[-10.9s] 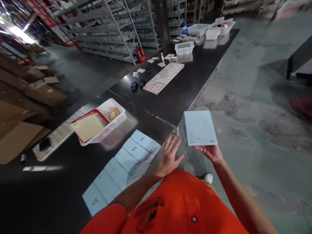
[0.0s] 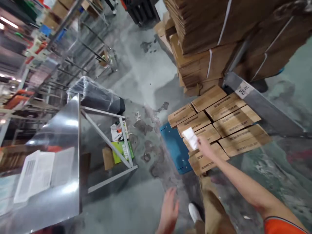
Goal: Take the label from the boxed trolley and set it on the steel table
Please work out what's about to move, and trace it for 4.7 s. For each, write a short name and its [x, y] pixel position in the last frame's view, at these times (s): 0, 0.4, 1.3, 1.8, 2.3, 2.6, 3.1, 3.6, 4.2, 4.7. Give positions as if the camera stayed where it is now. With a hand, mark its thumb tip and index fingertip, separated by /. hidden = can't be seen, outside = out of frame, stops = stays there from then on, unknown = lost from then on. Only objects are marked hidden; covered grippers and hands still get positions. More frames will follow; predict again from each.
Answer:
white folded paper label: [191, 138] [173, 204] outside outside outside outside outside outside outside outside
right hand: [199, 141]/[197, 142] [167, 208]/[166, 184] outside outside outside outside outside outside outside outside

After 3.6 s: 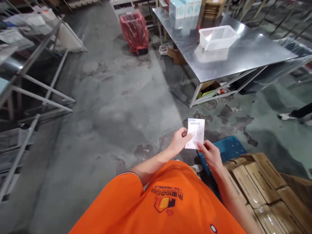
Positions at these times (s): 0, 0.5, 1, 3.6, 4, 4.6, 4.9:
white folded paper label: [195, 134] [196, 136] [208, 138] hidden [198, 138] [198, 133] [195, 125]
left hand: [192, 135]/[189, 136] [193, 135]/[190, 138] [196, 146]/[194, 143] unknown
right hand: [197, 143]/[200, 149] [200, 145]/[202, 152] [219, 142]/[215, 145] [197, 152]/[193, 148] [200, 154]/[196, 157] [198, 155]/[194, 157] [193, 154]/[192, 161]

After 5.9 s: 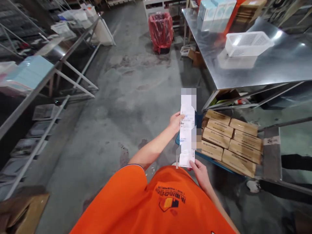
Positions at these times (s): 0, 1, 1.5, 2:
white folded paper label: [187, 131] [143, 108] [127, 105] [135, 104]
left hand: [187, 117]/[186, 113] [143, 100]/[145, 102] [126, 96]/[131, 97] [132, 94]/[136, 95]
right hand: [190, 160]/[188, 165] [143, 117]/[145, 124] [133, 115]/[135, 120] [138, 115]/[139, 120]

